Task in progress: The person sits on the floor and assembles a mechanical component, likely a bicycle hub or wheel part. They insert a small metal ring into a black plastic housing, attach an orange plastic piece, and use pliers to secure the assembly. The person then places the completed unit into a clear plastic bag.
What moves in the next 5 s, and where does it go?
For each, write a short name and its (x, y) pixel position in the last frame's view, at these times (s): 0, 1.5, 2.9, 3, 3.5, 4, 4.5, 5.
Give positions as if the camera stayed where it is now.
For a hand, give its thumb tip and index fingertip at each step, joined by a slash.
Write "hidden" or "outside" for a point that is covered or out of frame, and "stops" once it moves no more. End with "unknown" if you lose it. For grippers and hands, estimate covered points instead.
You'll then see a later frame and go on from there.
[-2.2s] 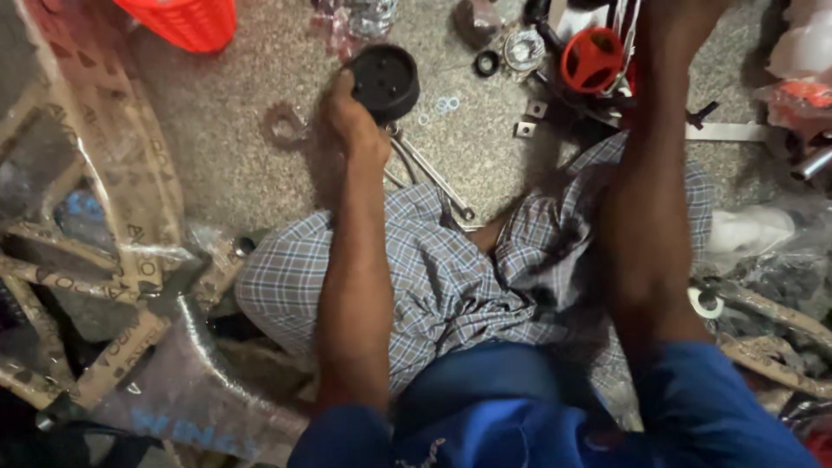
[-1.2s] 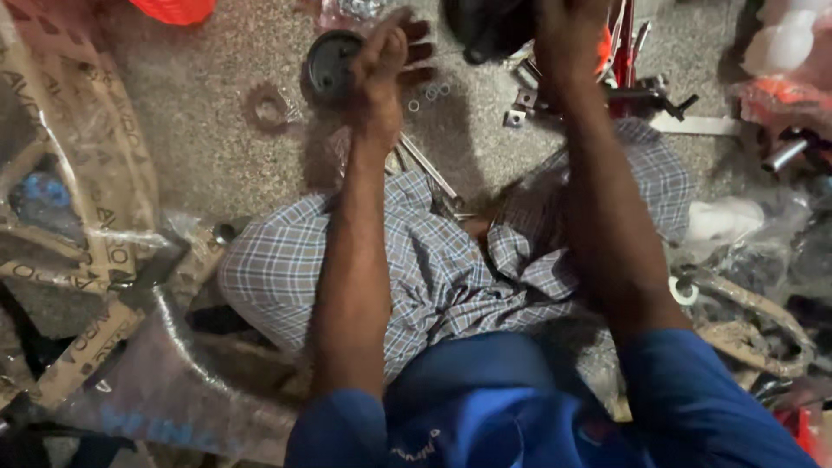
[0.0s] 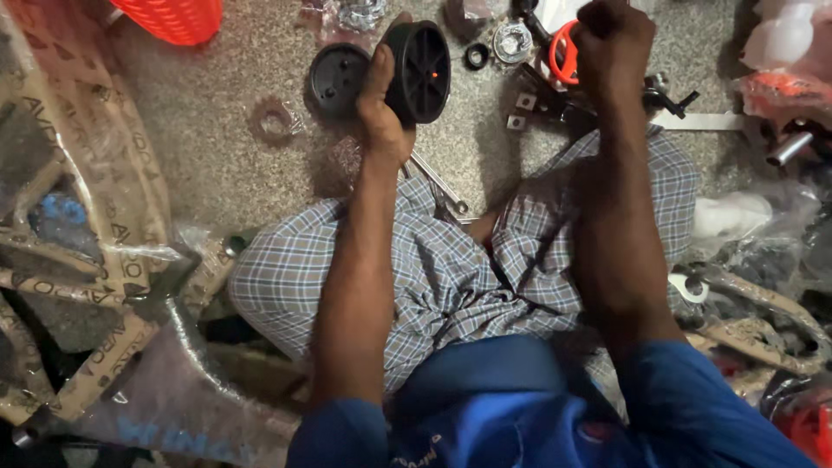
black plastic wheel: (416, 72) (428, 80) (433, 91) (432, 95) (436, 101) (414, 66) (425, 75) (415, 68)
left hand: (379, 55)/(404, 20) (380, 61)/(421, 25) (384, 66)/(432, 44) (386, 69)/(437, 52) (411, 75)/(446, 52) (367, 47)/(400, 26) (385, 52)/(417, 29) (365, 49)/(398, 27)
right hand: (572, 31)/(575, 15) (477, 73)/(486, 53) (446, 93)/(445, 61) (442, 95)/(438, 61) (443, 101)/(442, 71) unknown

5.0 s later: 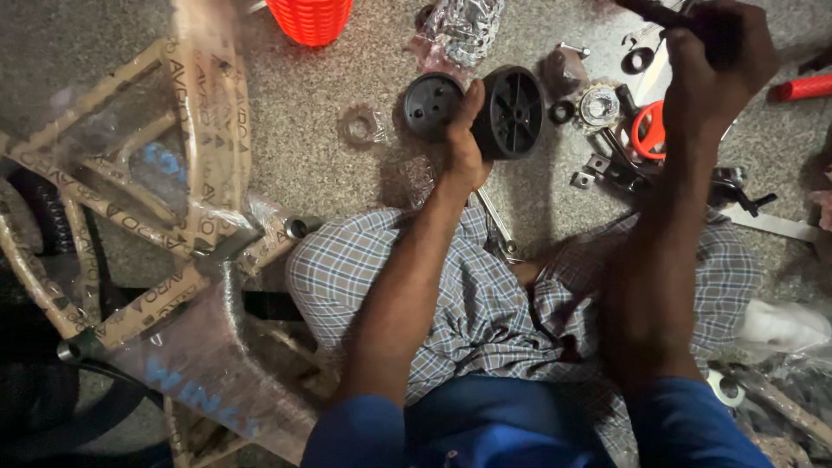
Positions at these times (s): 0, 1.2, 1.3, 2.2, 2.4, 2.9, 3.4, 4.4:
black plastic wheel: (510, 113) (510, 131) (503, 128) (471, 102) (468, 101) (454, 93) (478, 105) (505, 117)
dark metal rod tool: (663, 16) (552, 94) (541, 95) (470, 151) (483, 153) (465, 147) (538, 181) (543, 204)
left hand: (472, 86)/(503, 75) (482, 104)/(516, 85) (473, 103)/(508, 82) (407, 85)/(472, 56) (412, 84)/(463, 62) (394, 84)/(438, 60) (415, 95)/(475, 52) (451, 97)/(510, 67)
right hand: (680, 42)/(703, 23) (556, 80)/(584, 51) (546, 80)/(579, 46) (477, 185)/(488, 161) (487, 171)/(507, 147) (484, 167)/(485, 139) (550, 206)/(585, 192) (564, 235)/(596, 218)

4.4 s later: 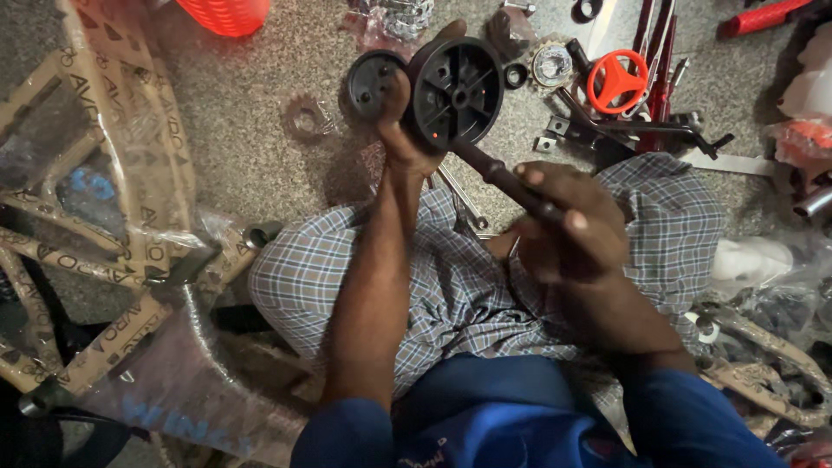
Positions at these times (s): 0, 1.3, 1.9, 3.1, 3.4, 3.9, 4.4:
black plastic wheel: (456, 92) (436, 93) (435, 85) (485, 84) (586, 37) (520, 61) (431, 129)
orange spoked hub cap: hidden hidden hidden (463, 93) (356, 68) (346, 92) (355, 123)
dark metal rod tool: (507, 182) (457, 158) hidden (513, 183) stops
left hand: (394, 79)/(454, 37) (375, 76)/(424, 36) (382, 75)/(427, 34) (459, 93)/(461, 64) (360, 61)/(349, 69) (336, 81)/(317, 86) (331, 91)/(310, 88)
right hand: (531, 215)/(560, 197) (465, 184)/(485, 169) (492, 165)/(476, 140) (506, 107)/(502, 93) (610, 50)/(607, 44) (514, 91)/(524, 77) (455, 146)/(452, 133)

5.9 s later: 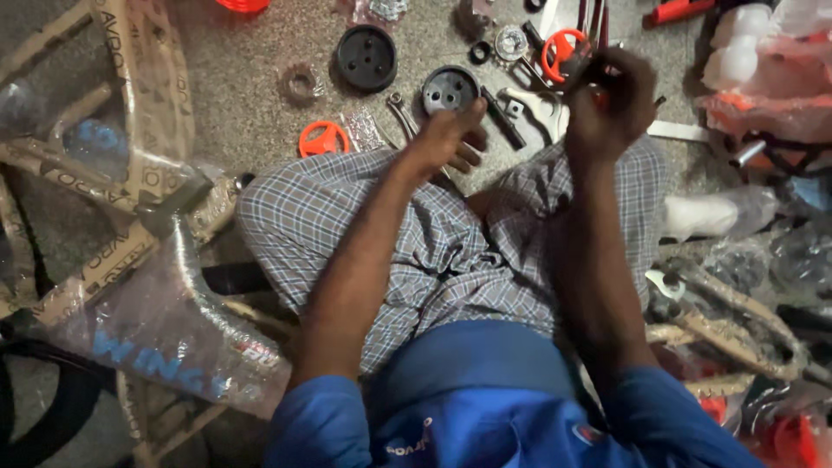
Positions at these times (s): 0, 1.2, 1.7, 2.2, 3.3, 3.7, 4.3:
black plastic wheel: (450, 94) (440, 144) (463, 136) stops
black metal wheel bracket: hidden (384, 71) (375, 80) (385, 65) (444, 34) (445, 34) (418, 34)
square metal clip: (498, 59) (498, 59) (391, 157) (495, 65) (474, 69) stops
left hand: (477, 100)/(483, 130) outside/(384, 14) outside/(378, 19) (415, 11)/(398, 3) (450, 48)/(440, 36) (450, 52)/(442, 44) (431, 37)/(419, 23)
right hand: (564, 78)/(589, 64) (436, 150)/(428, 128) (398, 187)/(382, 176) (487, 72)/(485, 56) outside (470, 2)/outside (481, 55)/(486, 39)

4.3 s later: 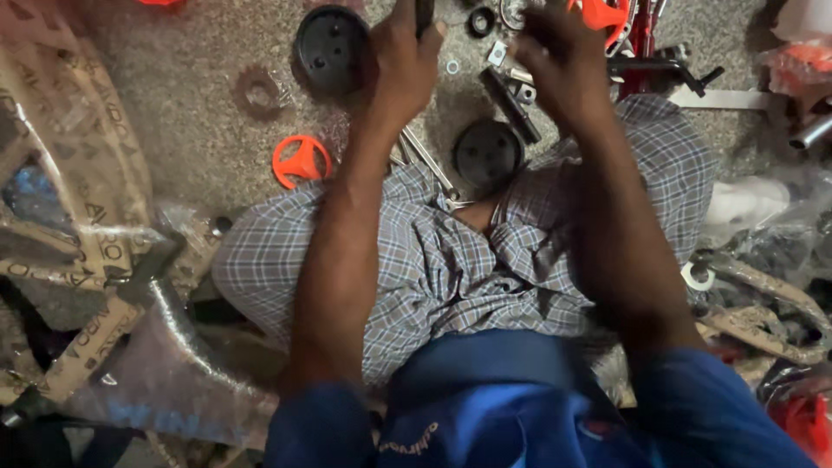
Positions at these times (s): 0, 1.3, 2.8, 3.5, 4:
black plastic wheel: (487, 153) (524, 32) (487, 13) outside hidden
black metal wheel bracket: (424, 18) (478, 68) (455, 51) (414, 30) (345, 24)
left hand: (444, 28)/(424, 5) (465, 95)/(465, 85) (503, 58)/(462, 72) (457, 13)/(440, 27) outside
right hand: (515, 54)/(520, 26) (513, 83)/outside (507, 7)/(516, 2) (510, 11)/outside (429, 61)/(420, 45)

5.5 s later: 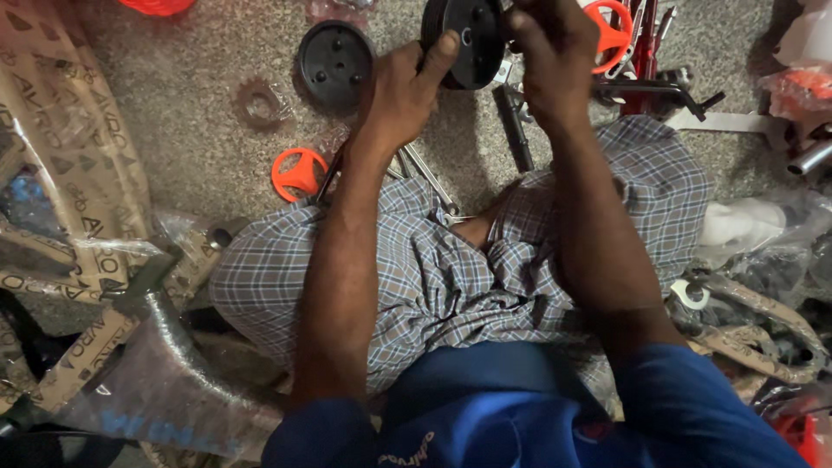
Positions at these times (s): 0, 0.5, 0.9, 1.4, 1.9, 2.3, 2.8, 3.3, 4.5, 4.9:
black plastic wheel: (465, 39) (460, 48) (459, 46) (465, 38) (486, 25) (459, 28) (438, 38) (432, 41) (440, 50) (440, 49)
black metal wheel bracket: (377, 110) (363, 130) (361, 132) (363, 127) (425, 61) hidden hidden hidden (413, 115) (413, 118)
small metal washer: (504, 26) hidden hidden hidden (487, 24) (459, 26) (440, 38) (433, 41) (440, 50) (442, 49)
left hand: (450, 47)/(427, 86) (468, 55)/(431, 85) (468, 59)/(434, 92) (471, 57)/(441, 72) (462, 58)/(462, 70) (432, 32)/(444, 23) (418, 35)/(421, 23) (414, 31)/(403, 28) (421, 47)/(421, 33) (429, 40)/(422, 33)
right hand: (516, 13)/(517, 4) (486, 41)/(481, 18) (471, 48)/(474, 19) (488, 33)/(487, 6) outside (531, 1)/outside (491, 29)/(489, 5) (484, 34)/(486, 6) (488, 24)/(484, 11) (485, 23)/(486, 17)

